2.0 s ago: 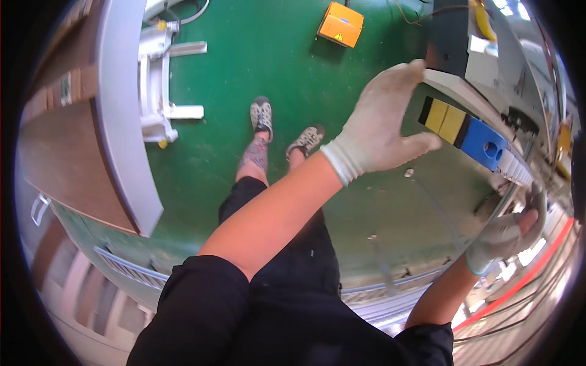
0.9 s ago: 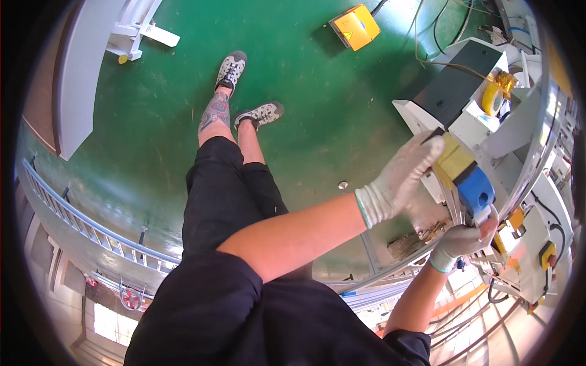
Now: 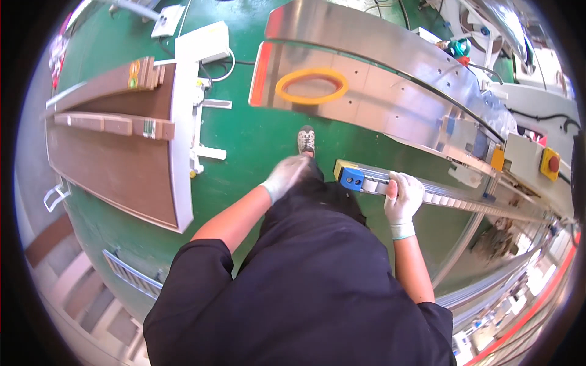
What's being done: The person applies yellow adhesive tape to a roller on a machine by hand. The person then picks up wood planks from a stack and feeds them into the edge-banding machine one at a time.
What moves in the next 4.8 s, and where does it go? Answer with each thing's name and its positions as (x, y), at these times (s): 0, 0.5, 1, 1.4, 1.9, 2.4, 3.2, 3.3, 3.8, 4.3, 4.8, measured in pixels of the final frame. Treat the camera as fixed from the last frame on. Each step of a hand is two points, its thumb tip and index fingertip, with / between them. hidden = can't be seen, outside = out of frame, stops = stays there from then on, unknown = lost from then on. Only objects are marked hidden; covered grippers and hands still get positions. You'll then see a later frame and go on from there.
yellow tape roll: (311, 87) (315, 86) (432, 158) hidden hidden hidden hidden hidden hidden hidden hidden
narrow brown wood plank: (99, 121) (99, 121) (99, 121) (99, 121) (99, 121) (99, 121) (99, 121) (99, 121) (104, 111) (103, 115) (138, 148)
left hand: (302, 154)/(306, 162) (303, 110)/(304, 76) (407, 171)/(412, 138) (371, 172)/(375, 143) (379, 171)/(369, 155) (373, 168)/(365, 158) (152, 167)/(146, 161) (147, 166)/(140, 161) (109, 125)/(106, 108) (113, 127)/(115, 124) (235, 210)/(233, 187)
right hand: (391, 180)/(393, 175) (382, 180)/(386, 172) (440, 189)/(458, 157) unknown

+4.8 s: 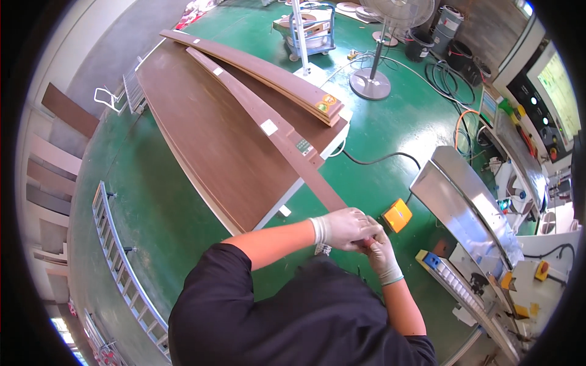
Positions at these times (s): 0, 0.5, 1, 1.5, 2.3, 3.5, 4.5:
narrow brown wood plank: (288, 151) (360, 246) (448, 293) (451, 305) (461, 304) (496, 335) hidden
left hand: (359, 247)/(378, 229) (347, 237)/(351, 232) (423, 345)/(439, 344) (473, 279)/(465, 281) (485, 283)/(480, 289) (483, 314)/(481, 308) (400, 264)/(405, 260)
right hand: (366, 236)/(366, 220) (427, 326)/(427, 318) (415, 358)/(409, 361) (407, 358)/(397, 362) (433, 350)/(419, 356) (485, 337)/(491, 338) (422, 266)/(432, 249)

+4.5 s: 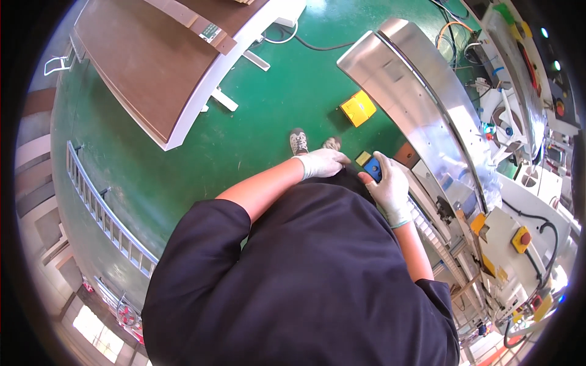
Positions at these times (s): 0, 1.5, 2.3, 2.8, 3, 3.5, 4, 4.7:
narrow brown wood plank: (179, 13) outside (168, 3) (185, 24) (216, 50) (340, 216) (367, 233) (413, 231)
left hand: (338, 167)/(347, 162) (177, 20)/(198, 3) (198, 36)/(212, 23) (243, 91)/(262, 76) (280, 130)/(306, 106) (314, 162)/(329, 160) (340, 272)/(351, 276) (380, 265)/(393, 265)
right hand: (362, 174)/(378, 154) (379, 162)/(382, 162) (382, 166)/(385, 166) (277, 115)/(296, 79) (299, 150)/(312, 125) (356, 300)/(370, 293) (264, 326)/(274, 326) (342, 269)/(349, 265)

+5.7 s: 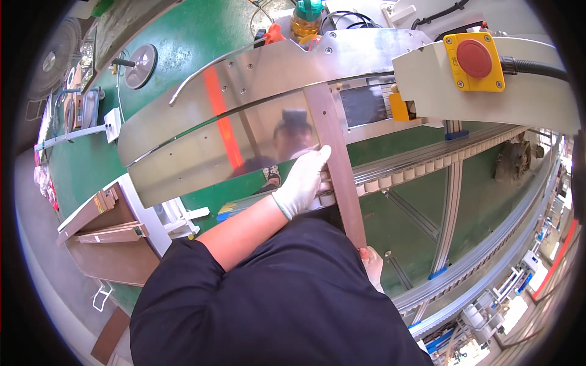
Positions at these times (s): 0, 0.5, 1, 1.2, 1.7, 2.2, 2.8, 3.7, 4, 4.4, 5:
narrow brown wood plank: (342, 178) (358, 167) (373, 163) (387, 159) (438, 166) (488, 182) (504, 264) stops
narrow brown wood plank: (108, 234) (108, 234) (108, 234) (108, 234) (108, 234) (108, 234) (108, 234) (116, 233) (121, 248) (135, 245) (178, 234)
left hand: (327, 148)/(334, 151) (350, 145)/(355, 151) (357, 144)/(363, 153) (372, 140)/(376, 150) (412, 126)/(416, 136) (451, 119)/(445, 125) (288, 189)/(273, 173) (142, 227)/(150, 224) (169, 234)/(180, 223) (151, 236)/(157, 222) (144, 211)/(159, 199)
right hand: (361, 247)/(359, 253) (372, 243)/(370, 249) (381, 239)/(378, 248) (392, 235)/(387, 244) (423, 220)/(417, 227) (452, 203)/(448, 203) (357, 173)/(358, 166) (251, 195)/(261, 191) (195, 230)/(180, 218) (194, 224)/(192, 209) (292, 242)/(314, 236)

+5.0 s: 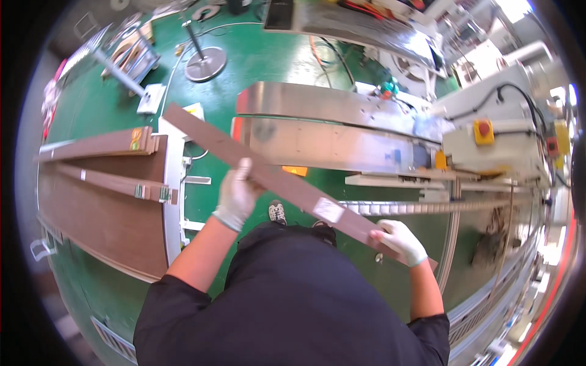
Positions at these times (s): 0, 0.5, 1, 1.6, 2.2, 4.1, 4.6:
narrow brown wood plank: (293, 189) (372, 225) (388, 215) (417, 206) (441, 224) hidden hidden
narrow brown wood plank: (103, 180) (103, 180) (103, 180) (103, 180) (103, 180) (105, 174) (138, 203)
left hand: (245, 159)/(260, 159) (366, 189)/(362, 187) (387, 181)/(375, 188) (411, 183)/(401, 191) (440, 185)/(437, 193) (154, 186)/(154, 188) (249, 219)/(248, 206)
right hand: (374, 231)/(381, 237) (374, 304)/(370, 312) (374, 287)/(367, 294) (404, 279)/(396, 290) (430, 275)/(421, 280) (340, 194)/(346, 196) (288, 197)/(283, 193)

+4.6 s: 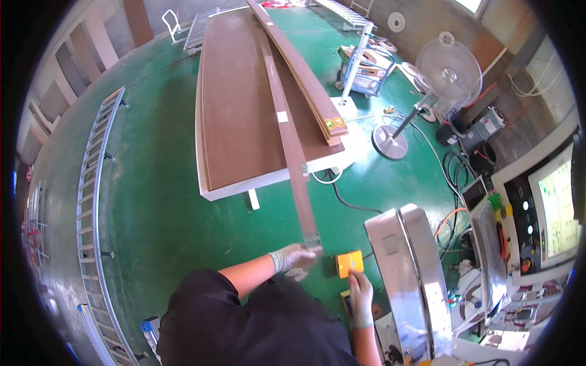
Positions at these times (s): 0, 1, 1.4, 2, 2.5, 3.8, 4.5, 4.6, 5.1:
narrow brown wood plank: (291, 146) outside outside outside outside outside outside stops
left hand: (315, 254)/(321, 247) outside outside (395, 357)/(387, 357) (397, 355)/(389, 358) outside (368, 319)/(367, 309) (371, 299)/(371, 291) (323, 179)/(319, 171)
right hand: (351, 277)/(351, 272) outside outside outside outside outside (372, 355)/(372, 357) (370, 344)/(371, 348) (371, 323)/(370, 325)

